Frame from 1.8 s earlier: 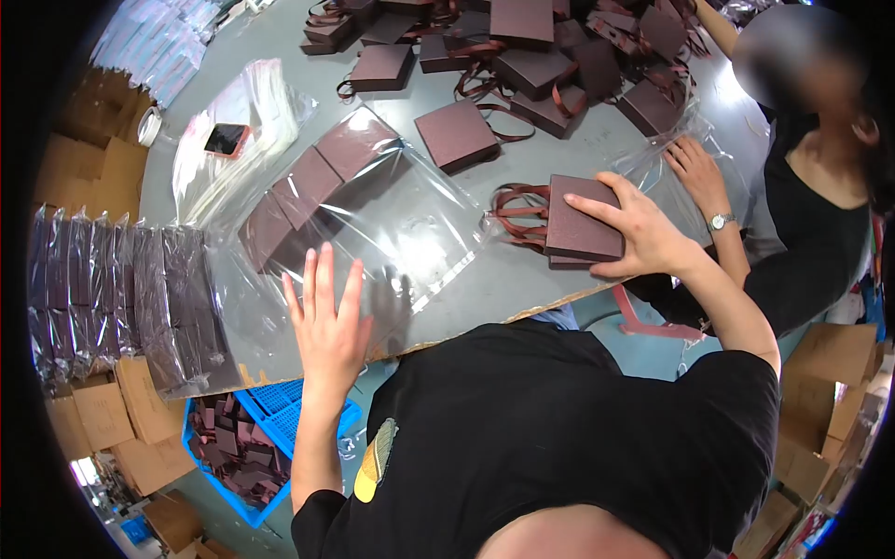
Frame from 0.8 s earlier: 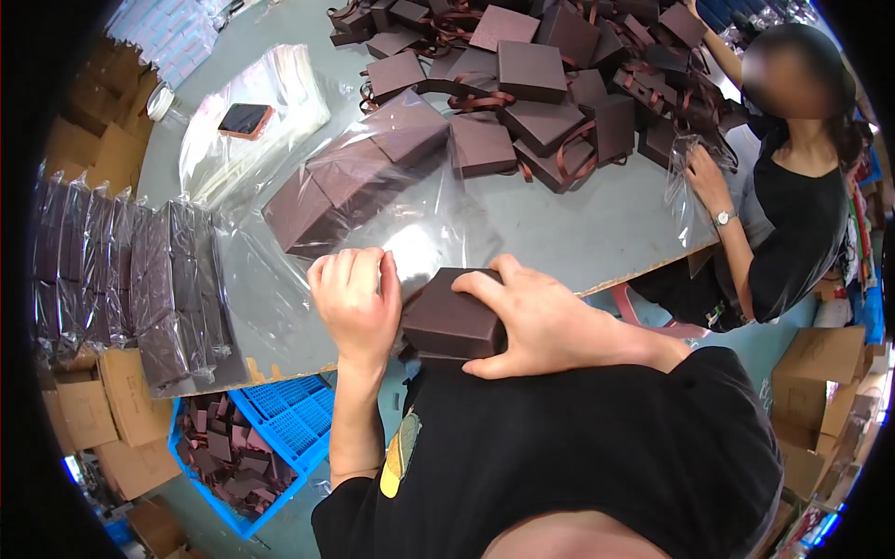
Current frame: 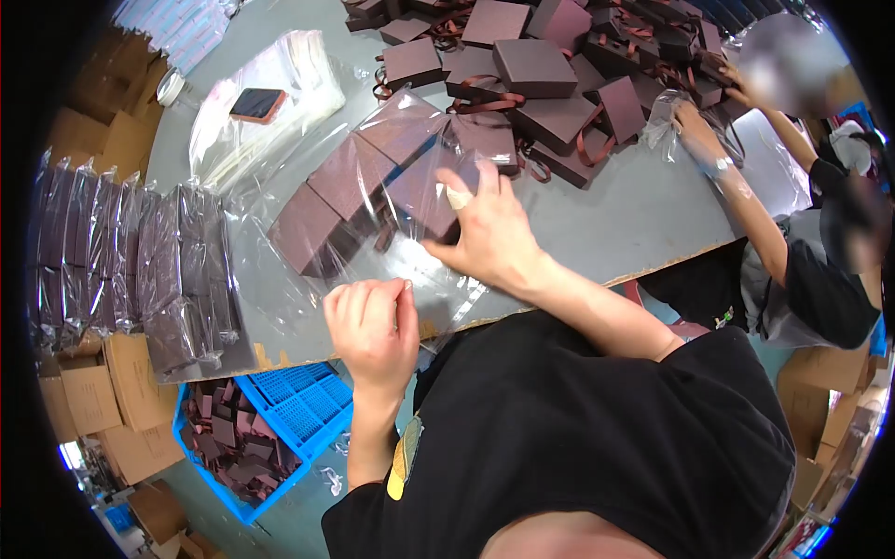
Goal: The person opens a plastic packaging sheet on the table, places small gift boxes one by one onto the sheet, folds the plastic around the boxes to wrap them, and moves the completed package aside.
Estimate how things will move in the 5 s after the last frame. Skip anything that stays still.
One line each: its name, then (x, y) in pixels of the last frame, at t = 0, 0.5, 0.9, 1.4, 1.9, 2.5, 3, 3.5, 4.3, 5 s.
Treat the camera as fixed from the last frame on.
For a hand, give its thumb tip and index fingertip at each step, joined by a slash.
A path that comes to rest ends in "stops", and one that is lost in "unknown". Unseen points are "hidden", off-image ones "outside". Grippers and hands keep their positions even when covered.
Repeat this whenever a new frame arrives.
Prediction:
clear plastic bag with gift boxes: (380, 217) (387, 208) (383, 201) (378, 197) stops
stacked pair of maroon gift boxes: (431, 193) (451, 169) (438, 154) (424, 154) stops
maroon gift box with ribbon handles: (534, 67) (534, 67) (534, 67) (534, 67) (534, 67) (534, 67) (572, 97) (559, 239) (542, 245) (566, 239)
maroon gift box with ribbon handles: (620, 109) (620, 109) (620, 109) (620, 109) (620, 109) (620, 109) (671, 135) (657, 176) (575, 218) (569, 220)
left hand: (401, 284)/(399, 288) (371, 228)/(349, 189) (372, 229)/(347, 188) (349, 227)/(328, 186) (397, 137)/(374, 92) (472, 92)/(474, 37) (591, 129)/(575, 58) (548, 290)/(554, 212) (562, 279)/(526, 204) (578, 260)/(616, 186)
right hand: (434, 242)/(445, 171) (452, 215)/(462, 148) (436, 201)/(447, 135) (466, 177)/(451, 148) (443, 241)/(448, 223) (641, 127)/(625, 84) (672, 162)/(683, 105) (678, 187)/(672, 157) (566, 250)/(600, 202) (603, 252)/(610, 238)

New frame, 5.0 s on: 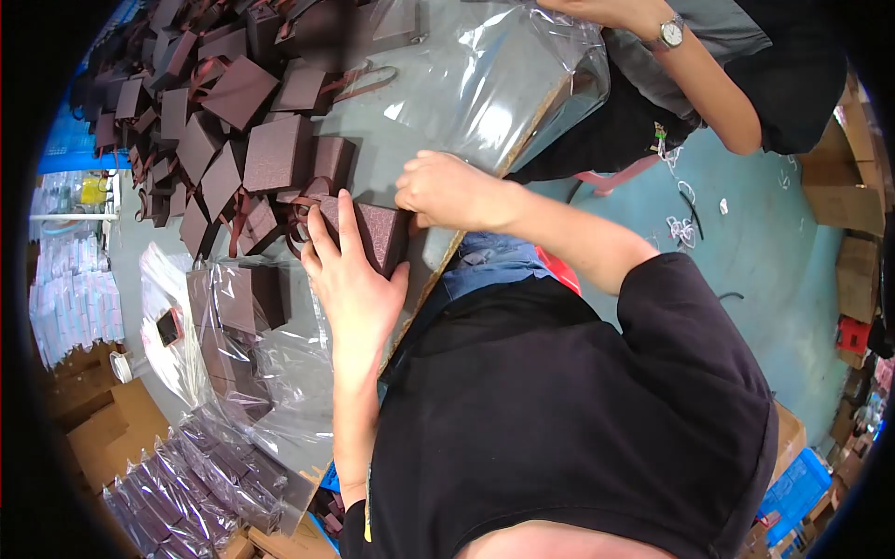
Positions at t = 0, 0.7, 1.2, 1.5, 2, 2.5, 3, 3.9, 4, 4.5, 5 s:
clear plastic bag with gift boxes: (259, 342) (259, 342) (259, 342) (259, 342) (244, 358) (251, 353) (249, 342) (262, 327) (265, 328) (257, 336) (257, 336)
maroon gift box with ribbon handles: (385, 246) (381, 240) (381, 240) (382, 240) (309, 394) (285, 372) (257, 378) (264, 347) stops
maroon gift box with ribbon handles: (366, 233) (364, 229) (364, 229) (364, 232) (291, 385) (268, 371) (240, 378) (246, 348) stops
maroon gift box with ribbon handles: (224, 179) (224, 179) (224, 179) (224, 179) (224, 179) (224, 179) (224, 179) (224, 179) (224, 179) (230, 171) (350, 288)
maroon gift box with ribbon handles: (277, 154) (277, 154) (277, 154) (277, 154) (277, 154) (277, 154) (277, 154) (277, 154) (277, 154) (283, 143) (328, 141)
left hand: (393, 269)/(342, 191) (397, 265)/(333, 197) (317, 395)/(269, 395) (308, 410)/(277, 408) (267, 417)/(263, 423) (292, 412)/(287, 414) (291, 415)/(288, 417) (222, 363)/(202, 358) (222, 364)/(200, 360) (251, 174)/(214, 190) (350, 338)/(312, 266)
right hand: (422, 226)/(416, 209) (611, 264)/(595, 250) (365, 290)/(318, 252) (381, 286)/(329, 255) (299, 411)/(261, 378) (340, 391)/(298, 386) (327, 408)/(314, 404) (329, 399)/(298, 399) (359, 387)/(349, 402) (303, 174)/(273, 125) (382, 185)/(287, 120)

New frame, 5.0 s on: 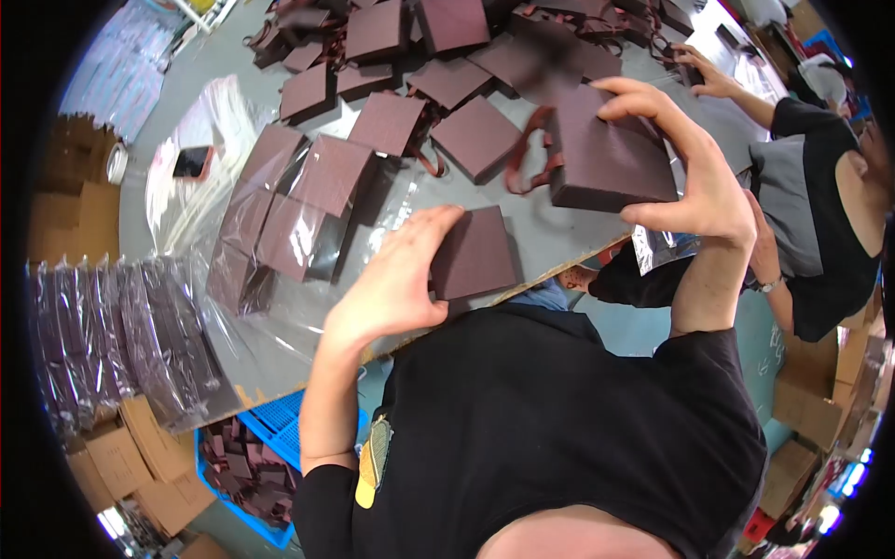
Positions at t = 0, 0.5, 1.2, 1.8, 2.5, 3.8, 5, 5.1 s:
clear plastic bag with gift boxes: (298, 231) (298, 231) (298, 231) (290, 243) (293, 252) (295, 250) (289, 240) (288, 241)
maroon gift box with ribbon handles: (473, 253) (467, 264) (454, 271) (343, 350) (328, 340) (313, 336) (264, 317) (264, 317)
maroon gift box with ribbon handles: (610, 151) (465, 243) (446, 254) (323, 332) (315, 327) (298, 327) (248, 304) (248, 304)
left hand: (439, 294)/(459, 212) (402, 343)/(371, 293) (324, 354)/(295, 342) (303, 351)/(294, 354) (317, 365)/(299, 370) (334, 364)/(332, 371) (308, 371)/(312, 381) (309, 371)/(313, 381)
right hand: (630, 212)/(609, 115) (502, 272)/(458, 230) (502, 284)/(450, 233) (373, 349)/(323, 300) (363, 353)/(311, 313) (360, 335)/(337, 323) (355, 256)/(349, 249) (335, 281)/(321, 277)

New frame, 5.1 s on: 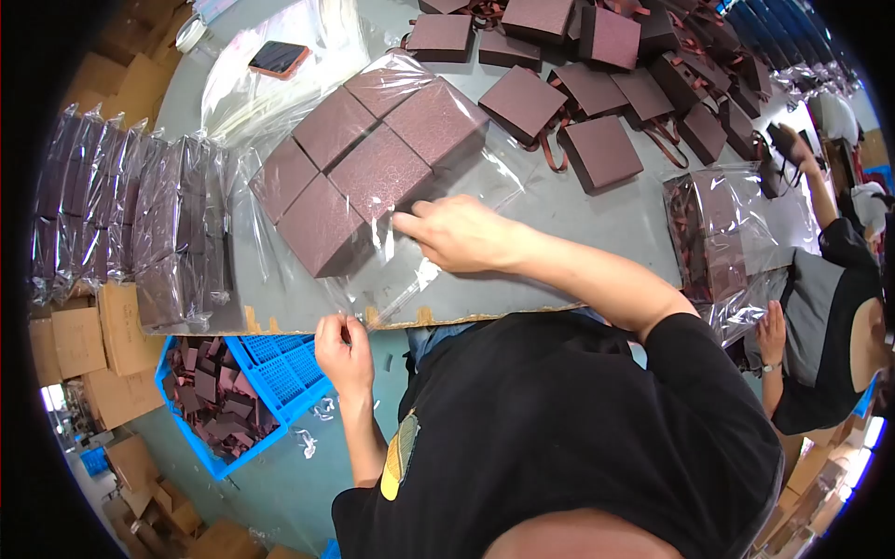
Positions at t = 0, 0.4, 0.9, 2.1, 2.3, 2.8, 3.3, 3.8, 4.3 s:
clear plastic bag with gift boxes: (371, 173) (368, 172) (362, 178) (368, 170) (364, 169) (364, 169) (359, 161) stops
stacked pair of maroon gift boxes: (438, 123) (438, 123) (438, 123) (438, 123) (438, 123) (438, 123) (414, 117) (408, 112) (417, 120)
maroon gift box with ribbon handles: (379, 173) (379, 173) (379, 173) (379, 173) (379, 173) (379, 173) (356, 165) (336, 170) (340, 171)
maroon gift box with ribbon handles: (320, 226) (320, 226) (320, 226) (320, 226) (320, 226) (320, 226) (306, 219) (282, 222) (281, 221)
left hand: (349, 318)/(350, 329) (347, 316)/(346, 326) (419, 288)/(420, 252) (425, 271)/(428, 227) (421, 317)/(427, 282) (333, 318)/(347, 292) (338, 294)/(332, 299) (284, 288)/(279, 307) (250, 267)/(262, 282)
right hand: (425, 232)/(413, 223) (396, 256)/(384, 241) (467, 241)/(458, 233) (690, 342)/(685, 334) (661, 387)/(648, 379) (533, 164)/(481, 172) (490, 155)/(489, 145) (487, 125)/(483, 122) (474, 93)/(470, 98)

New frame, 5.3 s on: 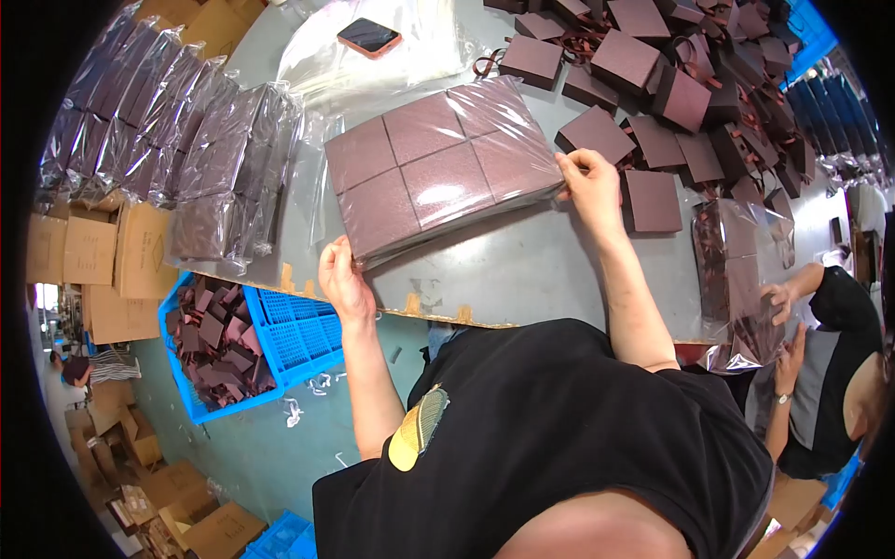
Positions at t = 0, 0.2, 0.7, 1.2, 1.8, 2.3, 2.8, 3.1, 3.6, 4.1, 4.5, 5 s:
clear plastic bag with gift boxes: (442, 168) (437, 169) (440, 166) (440, 160) (339, 143) (193, 168) (204, 154) stops
stacked pair of maroon gift boxes: (517, 164) (512, 163) (517, 163) (515, 160) (436, 101) hidden hidden hidden hidden hidden hidden hidden
maroon gift box with ribbon handles: (446, 186) (445, 186) (445, 184) (444, 182) (360, 172) hidden hidden hidden hidden hidden hidden hidden
maroon gift box with ribbon handles: (378, 214) (379, 212) (376, 209) (377, 206) (291, 242) hidden hidden hidden hidden hidden hidden hidden
empty clear plastic bag: hidden hidden hidden hidden hidden (369, 162) (369, 162) (379, 168) (489, 191) (505, 197) (490, 199) (425, 160)
left hand: (343, 240)/(347, 256) (342, 237)/(351, 251) (328, 245)/(329, 238) (363, 215)/(350, 200) (213, 300)/(226, 260) (160, 226)/(176, 264) (244, 145)/(207, 117) (400, 187)/(387, 165) (480, 240)/(476, 217) (415, 156)/(401, 157) (403, 176)/(402, 166) (356, 109)/(343, 124)
right hand: (558, 156)/(564, 169) (558, 157)/(570, 140) (567, 133)/(558, 105) (548, 121)/(552, 93) (505, 116)/(514, 10) (536, 226)/(533, 185) (544, 239)/(539, 221) (550, 235)/(545, 222) (533, 252)/(532, 225) (541, 247)/(538, 234) (543, 243)/(542, 237) (552, 235)/(550, 221)

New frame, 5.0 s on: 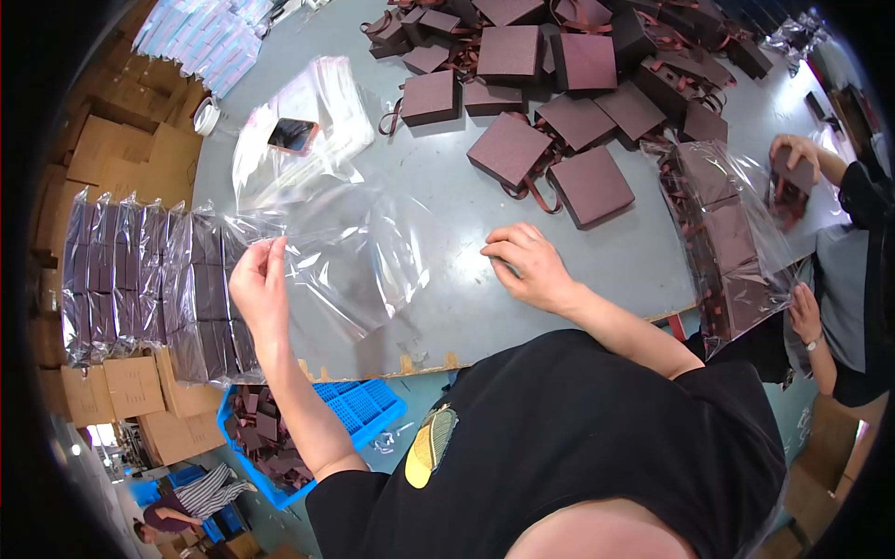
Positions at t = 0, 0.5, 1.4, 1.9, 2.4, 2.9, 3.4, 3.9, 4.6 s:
empty clear plastic bag: (343, 259) (424, 270) (395, 276) (395, 276) (395, 276) (395, 276) (395, 276) (395, 276) (378, 280)
maroon gift box with ribbon handles: (590, 186) (590, 186) (618, 205) (639, 233) (620, 255) (576, 228) (588, 224) (597, 220) (580, 211)
maroon gift box with ribbon handles: (508, 151) (508, 151) (508, 151) (509, 138) (567, 267) (560, 248) (584, 243) (590, 242) (567, 237)
left hand: (280, 236)/(278, 249) (461, 257)/(443, 265) (462, 209)/(453, 183) (508, 177)/(489, 102) (556, 271)/(572, 196) (528, 239)/(543, 185) (453, 232)/(451, 201) (421, 318)/(408, 281) (428, 319)/(406, 293)
right hand: (497, 264)/(489, 252) (477, 244)/(468, 240) (618, 241)/(630, 200) (679, 260)/(659, 197) (683, 253)/(624, 206) (615, 246)/(553, 215) (624, 253)/(571, 209) (617, 260)/(583, 196) (593, 263)/(559, 188)

